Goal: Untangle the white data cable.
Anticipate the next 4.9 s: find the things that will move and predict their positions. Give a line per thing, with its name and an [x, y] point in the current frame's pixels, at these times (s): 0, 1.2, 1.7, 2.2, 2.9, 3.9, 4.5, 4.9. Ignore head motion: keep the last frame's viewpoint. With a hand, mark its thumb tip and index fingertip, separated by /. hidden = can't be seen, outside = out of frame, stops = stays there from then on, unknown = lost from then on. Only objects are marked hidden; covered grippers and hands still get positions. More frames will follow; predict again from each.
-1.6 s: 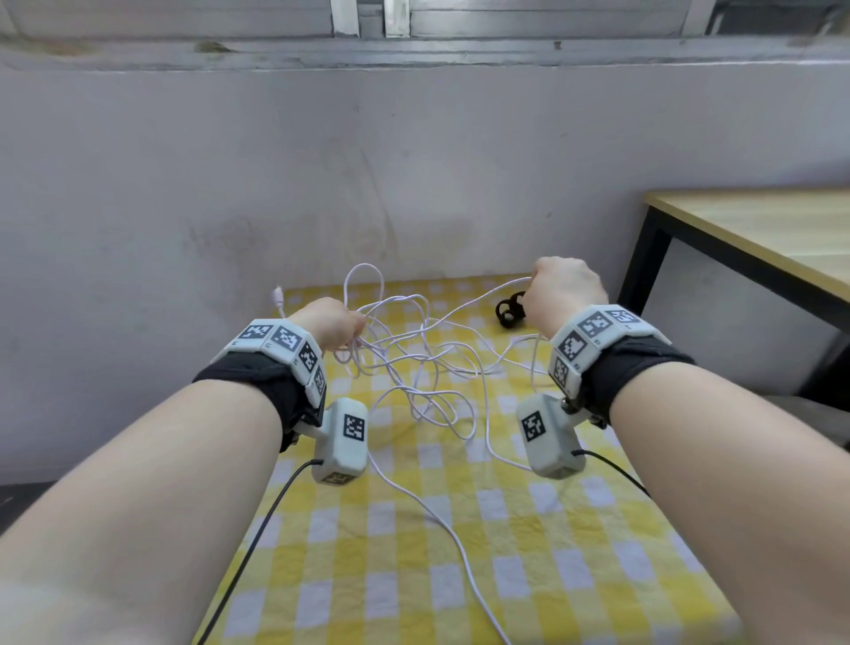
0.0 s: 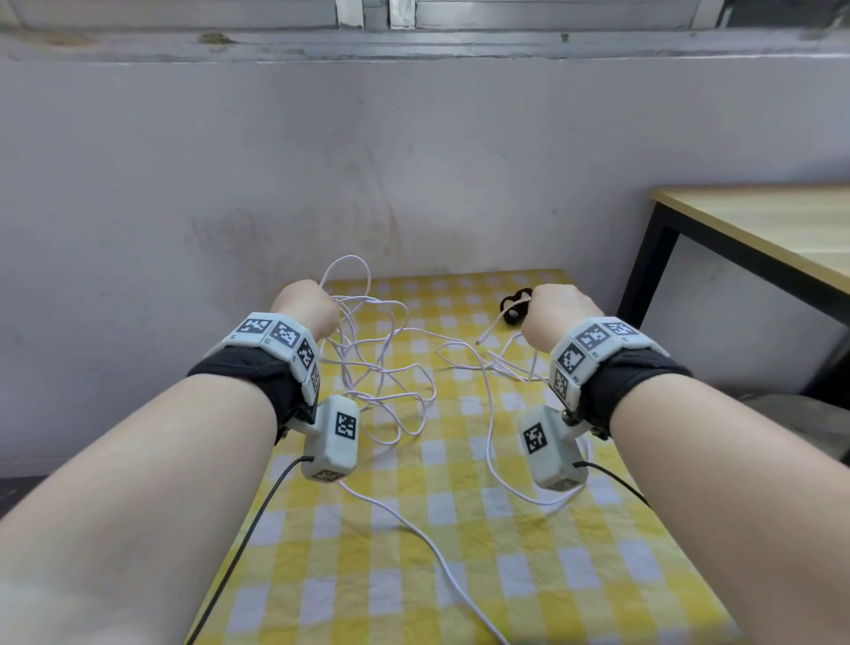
white data cable: [405, 366] [400, 390] [413, 391] [405, 398] [413, 412] [450, 373] [448, 372] [433, 392]
left hand: [318, 313]/[318, 319] [408, 324]/[406, 323] [394, 314]/[411, 310] [285, 319]/[297, 326] [377, 255]/[389, 271] [291, 302]/[289, 314] [333, 206]/[332, 229] [399, 203]/[406, 209]
right hand: [545, 318]/[540, 319] [417, 324]/[422, 347] [403, 321]/[405, 324] [518, 271]/[520, 298] [421, 292]/[415, 287] [570, 242]/[571, 267] [585, 288]/[587, 299] [438, 226]/[430, 251]

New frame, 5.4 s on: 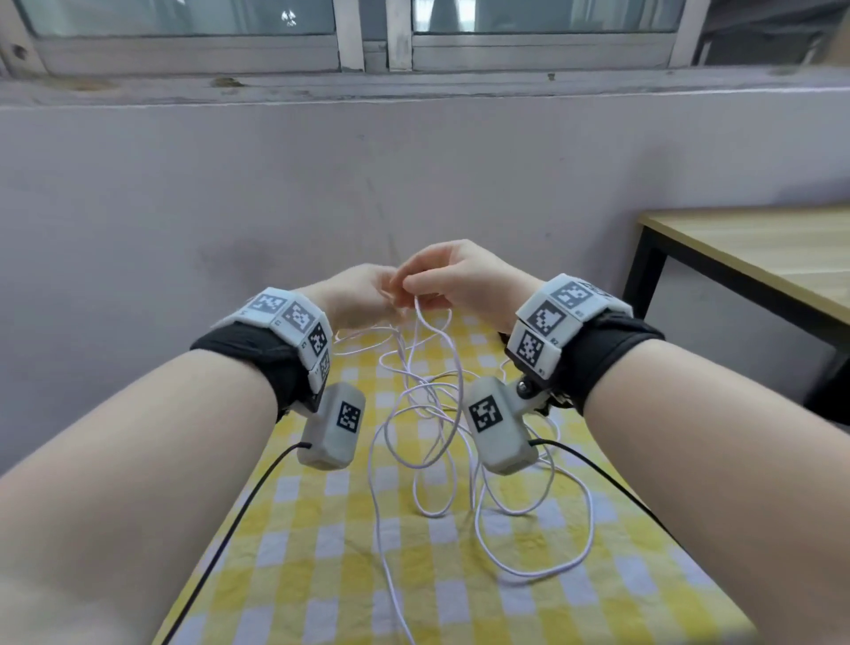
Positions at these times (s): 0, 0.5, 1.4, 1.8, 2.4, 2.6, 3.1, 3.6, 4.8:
left hand: [408, 313]/[423, 302] [332, 307]/[299, 334] [359, 291]/[357, 300] [291, 286]/[281, 291] [313, 327]/[310, 351] [336, 332]/[352, 331] [378, 324]/[404, 302] [390, 315]/[420, 284] [423, 341]/[423, 345]
right hand: [410, 291]/[395, 290] [532, 276]/[498, 273] [411, 320]/[420, 315] [460, 283]/[458, 291] [528, 294]/[518, 295] [476, 292]/[472, 267] [402, 316]/[396, 289] [395, 303]/[390, 290] [459, 251]/[455, 275]

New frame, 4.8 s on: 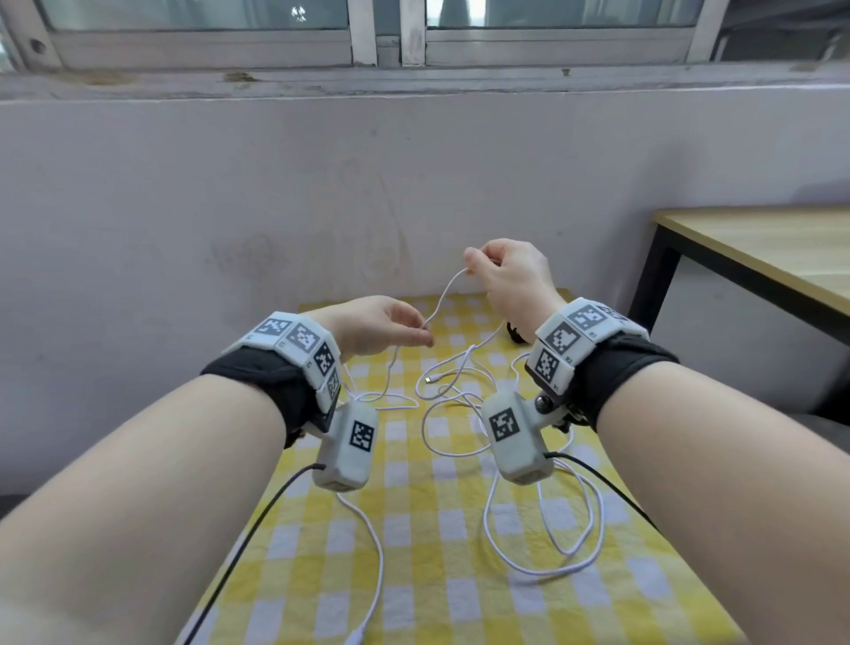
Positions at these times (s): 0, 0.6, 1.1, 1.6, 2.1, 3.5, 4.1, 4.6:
white data cable: [458, 399] [453, 407] [454, 405] [459, 405] [452, 414] [450, 416] [439, 420] [441, 421]
left hand: [436, 338]/[435, 342] [377, 317]/[383, 334] [378, 301]/[382, 314] [320, 316]/[321, 330] [374, 311]/[374, 312] [326, 292]/[308, 311] [392, 295]/[371, 298] [398, 295]/[388, 270]
right hand: [473, 248]/[469, 273] [446, 304]/[429, 284] [438, 288]/[437, 310] [512, 266]/[519, 281] [480, 302]/[473, 277] [519, 293]/[512, 294] [417, 279]/[420, 300] [424, 265]/[416, 277]

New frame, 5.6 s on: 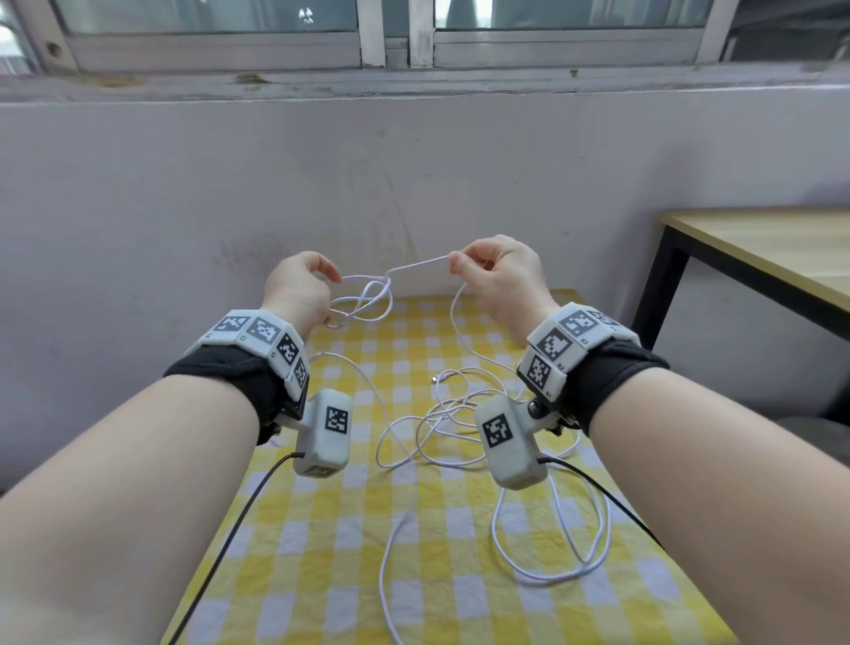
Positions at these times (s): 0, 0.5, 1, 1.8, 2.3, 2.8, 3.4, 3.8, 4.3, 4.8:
left hand: [306, 289]/[338, 281] [351, 305]/[359, 285] [386, 303]/[389, 324] [377, 316]/[375, 325] [401, 333]/[417, 310] [391, 358]/[397, 322] [307, 319]/[323, 333] [313, 312]/[322, 311] [358, 314]/[367, 312] [392, 364]/[387, 351]
right hand: [453, 251]/[451, 267] [452, 246]/[449, 265] [499, 238]/[492, 259] [513, 292]/[518, 268] [414, 327]/[405, 320] [439, 318]/[439, 325] [482, 307]/[477, 326] [513, 353]/[508, 369] [392, 359]/[392, 363] [393, 347]/[399, 354]

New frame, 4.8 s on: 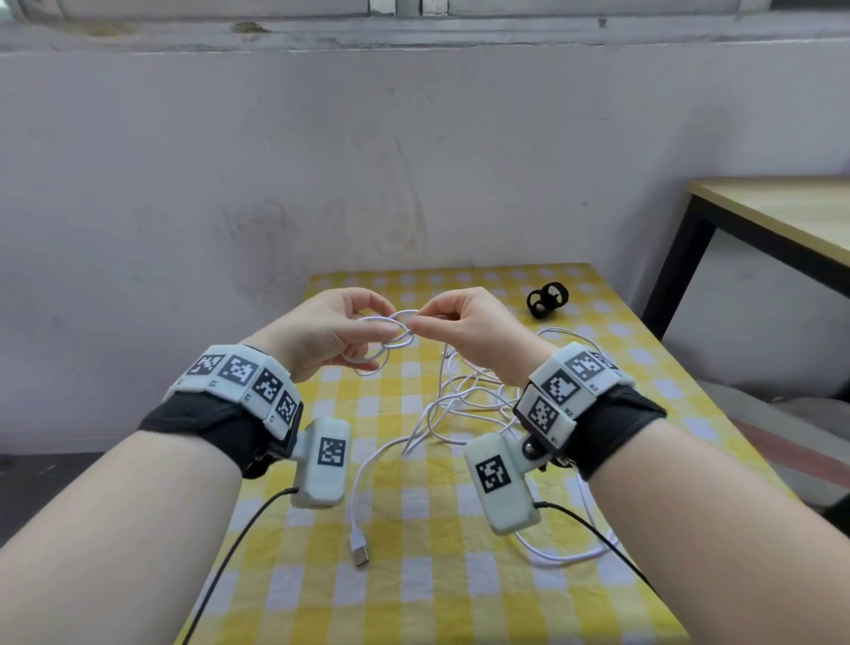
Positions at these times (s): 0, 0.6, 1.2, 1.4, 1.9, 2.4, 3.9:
white data cable: [456, 402] [464, 396] [460, 397] [458, 396] [460, 397] [468, 388] [472, 386]
left hand: [403, 338]/[398, 324] [307, 289]/[309, 295] [364, 296]/[362, 286] [415, 314]/[399, 312] [395, 287]/[398, 304] [382, 321]/[369, 333] [319, 277]/[302, 278]
right hand: [404, 320]/[410, 327] [439, 310]/[442, 320] [447, 302]/[447, 315] [437, 296]/[436, 312] [432, 286]/[443, 311] [480, 257]/[499, 282] [502, 257]/[505, 292]

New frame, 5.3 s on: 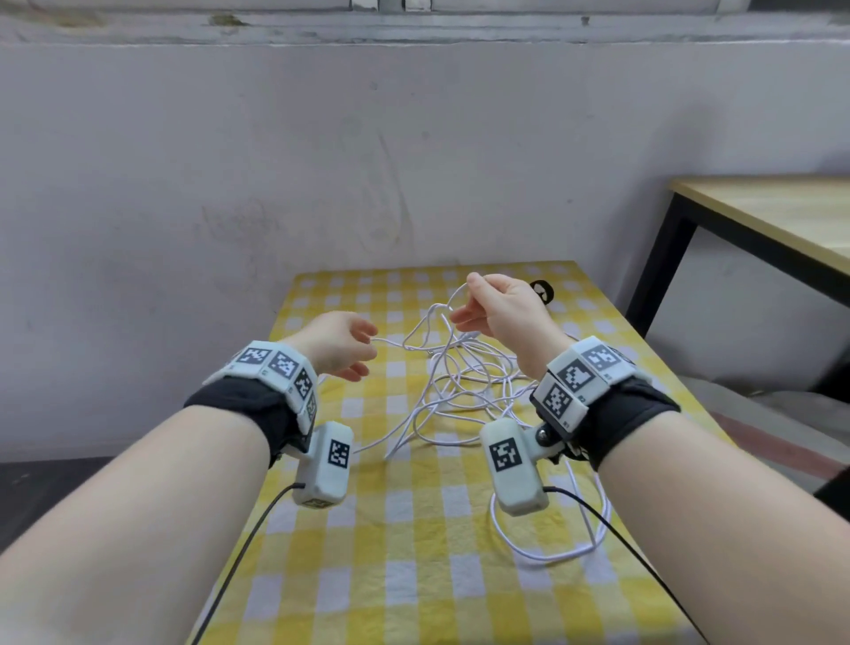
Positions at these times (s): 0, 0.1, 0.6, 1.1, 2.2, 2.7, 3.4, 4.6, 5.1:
white data cable: [462, 382] [466, 383] [468, 385] [454, 385] [457, 392] [456, 399] [461, 399] [473, 398] [457, 398]
left hand: [372, 350]/[374, 331] [385, 354]/[389, 327] [411, 376]/[405, 380] [356, 311]/[344, 333] [340, 258]/[364, 263] [301, 308]/[286, 303] [409, 291]/[410, 298] [228, 310]/[233, 315] [381, 271]/[362, 265]
right hand: [473, 274]/[471, 305] [474, 274]/[471, 304] [465, 277]/[463, 309] [451, 288]/[467, 310] [418, 311]/[433, 326] [456, 259]/[451, 301] [418, 311]/[423, 312] [554, 291]/[546, 302] [410, 267]/[403, 231]

